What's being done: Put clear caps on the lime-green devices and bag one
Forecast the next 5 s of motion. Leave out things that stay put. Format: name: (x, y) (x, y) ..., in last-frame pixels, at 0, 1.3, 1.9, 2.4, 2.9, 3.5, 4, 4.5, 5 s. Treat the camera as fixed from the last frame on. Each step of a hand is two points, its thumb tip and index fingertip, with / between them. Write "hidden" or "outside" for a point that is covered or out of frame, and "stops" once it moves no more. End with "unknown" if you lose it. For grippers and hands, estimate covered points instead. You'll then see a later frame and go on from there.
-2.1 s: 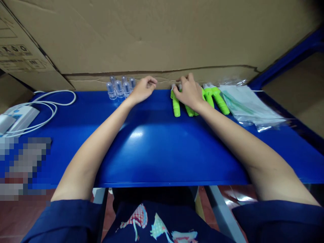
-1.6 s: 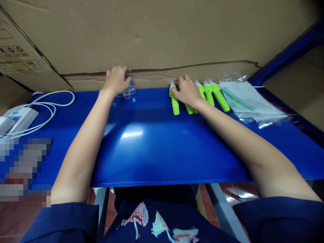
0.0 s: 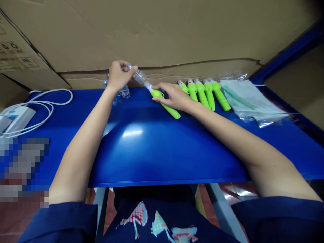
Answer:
lime-green device: (164, 102) (163, 92) (162, 92) (164, 89) (167, 98) (159, 88) (168, 88) (164, 89) (173, 92)
clear plastic cap: (138, 76) (145, 90) (145, 89) (148, 89) (151, 94) (141, 85) (149, 86) (147, 87) (158, 89)
left hand: (147, 68)/(143, 70) (153, 95)/(152, 93) (151, 95)/(150, 91) (156, 97)/(154, 89) (159, 101)/(156, 93) (151, 93)/(148, 88) (153, 92)/(157, 83) (155, 97)/(152, 91) (160, 97)/(161, 89)
right hand: (152, 99)/(150, 91) (152, 99)/(153, 88) (156, 97)/(150, 87) (159, 93)/(157, 85) (156, 91)/(156, 94) (160, 92)/(158, 86) (165, 86)/(170, 96) (160, 91)/(163, 84) (168, 104)/(178, 104)

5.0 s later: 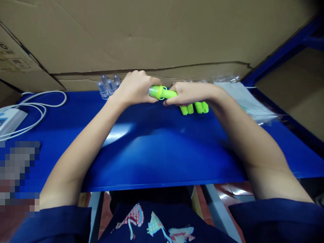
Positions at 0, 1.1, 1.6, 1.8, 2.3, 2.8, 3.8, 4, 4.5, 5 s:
lime-green device: (168, 94) (160, 85) (164, 93) (165, 95) (161, 103) (160, 104) (153, 104) (152, 104) (144, 105) (143, 103)
clear plastic cap: (152, 91) (137, 79) (149, 88) (152, 90) (153, 89) (152, 88) (150, 88) (149, 88) (145, 87) (145, 86)
clear plastic cap: (117, 84) (117, 84) (117, 84) (117, 84) (121, 93) (122, 97) (130, 83) stops
left hand: (155, 100)/(155, 91) (142, 86)/(145, 71) (124, 84)/(124, 77) (120, 85)/(122, 78) (120, 88)/(122, 81) (126, 98)/(123, 91) (143, 83)/(130, 78) (139, 82)/(128, 77) (143, 82)/(130, 80) (140, 84)/(131, 78)
right hand: (163, 106)/(172, 106) (159, 90)/(158, 85) (162, 97)/(164, 92) (165, 99)/(167, 93) (157, 105)/(158, 95) (160, 103)/(161, 102) (149, 111)/(159, 113) (150, 111)/(157, 110) (148, 107)/(148, 103) (148, 108)/(145, 98)

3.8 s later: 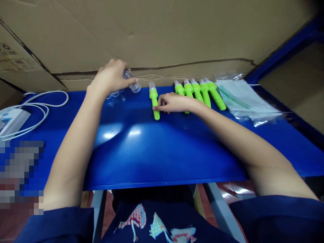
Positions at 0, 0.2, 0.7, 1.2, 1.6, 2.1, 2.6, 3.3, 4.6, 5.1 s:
lime-green device: (155, 103) (154, 103) (145, 104) (145, 102) (143, 102) (139, 104) (139, 103) (133, 103) (136, 103) (136, 103)
lime-green device: (182, 95) (182, 95) (182, 95) (182, 95) (182, 95) (182, 95) (182, 95) (182, 95) (175, 104) (166, 102)
clear plastic cap: (152, 86) (151, 86) (146, 85) (146, 85) (144, 85) (136, 89) (135, 86) (131, 87) (137, 86) (137, 86)
left hand: (144, 81)/(131, 77) (141, 81)/(129, 76) (145, 81)/(132, 79) (142, 82)/(133, 77) (142, 80)/(132, 75) (142, 80)/(133, 77) (138, 76)/(130, 76) (141, 79)/(133, 79) (139, 84)/(136, 76) (135, 73)/(131, 73)
right hand: (150, 110)/(161, 112) (152, 109)/(159, 109) (150, 106)/(150, 102) (150, 107)/(146, 97) (146, 106)/(143, 97) (141, 115)/(134, 103) (141, 120)/(135, 106) (137, 119)/(133, 106) (166, 104)/(163, 90) (155, 104)/(151, 89)

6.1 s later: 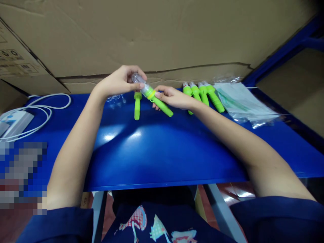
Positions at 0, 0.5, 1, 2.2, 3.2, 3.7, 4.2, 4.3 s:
lime-green device: (158, 103) (156, 99) (156, 90) (153, 84) (154, 94) (147, 76) (150, 77) (150, 78)
clear plastic cap: (140, 83) (137, 91) (137, 88) (130, 78) (136, 83) (131, 78) (127, 73) (128, 73)
left hand: (151, 89)/(146, 81) (145, 101)/(140, 89) (149, 98)/(142, 92) (142, 88)/(138, 78) (144, 95)/(143, 84) unknown
right hand: (149, 94)/(152, 98) (152, 107)/(154, 97) (154, 95)/(150, 90) (153, 93)/(156, 83) (154, 86)/(157, 104) (158, 79)/(159, 75) (164, 76)/(164, 75) (165, 75)/(165, 78)

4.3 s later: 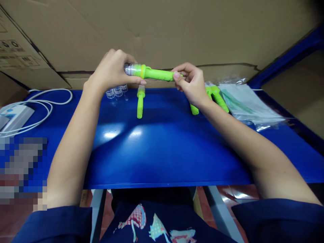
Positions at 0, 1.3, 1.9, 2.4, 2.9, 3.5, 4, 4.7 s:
lime-green device: (156, 74) (158, 85) (160, 92) (163, 96) (157, 98) (155, 98) stops
clear plastic cap: (132, 70) (137, 77) (140, 87) (142, 89) (139, 90) (138, 87) stops
left hand: (149, 81)/(137, 72) (155, 85)/(130, 88) (154, 77)/(139, 90) (153, 78)/(143, 90) (153, 81)/(140, 91) (148, 78)/(140, 86) (143, 73)/(129, 82) (144, 73)/(130, 80)
right hand: (171, 73)/(170, 75) (160, 92)/(162, 89) (160, 94)/(169, 104) (163, 91)/(170, 106) (155, 96)/(163, 109) (154, 98)/(160, 108) (154, 95)/(163, 108) (154, 96)/(160, 108)

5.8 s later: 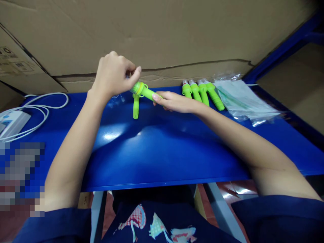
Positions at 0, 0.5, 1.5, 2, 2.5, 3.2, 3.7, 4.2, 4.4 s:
lime-green device: (150, 95) (154, 90) (173, 87) (152, 92) (157, 95) (153, 104) stops
lime-green device: (188, 95) (188, 95) (188, 95) (188, 95) (188, 95) (188, 95) (188, 95) (187, 98) (181, 100)
clear plastic cap: (132, 84) (133, 83) (144, 80) (132, 87) (143, 84) (151, 86) (158, 86) stops
left hand: (137, 70)/(129, 83) (136, 65)/(125, 76) (140, 48)/(141, 74) (137, 76)/(133, 87) (136, 91)/(134, 86) (138, 102)/(135, 94) (129, 85)/(128, 81) (114, 85)/(115, 79) (114, 87)/(115, 81)
right hand: (148, 94)/(155, 104) (148, 98)/(154, 91) (166, 95)/(172, 95) (155, 97)/(154, 97) (160, 104)/(156, 93) (150, 110)/(145, 105) (179, 89)/(183, 85) (182, 92)/(184, 87) (177, 95)/(181, 87)

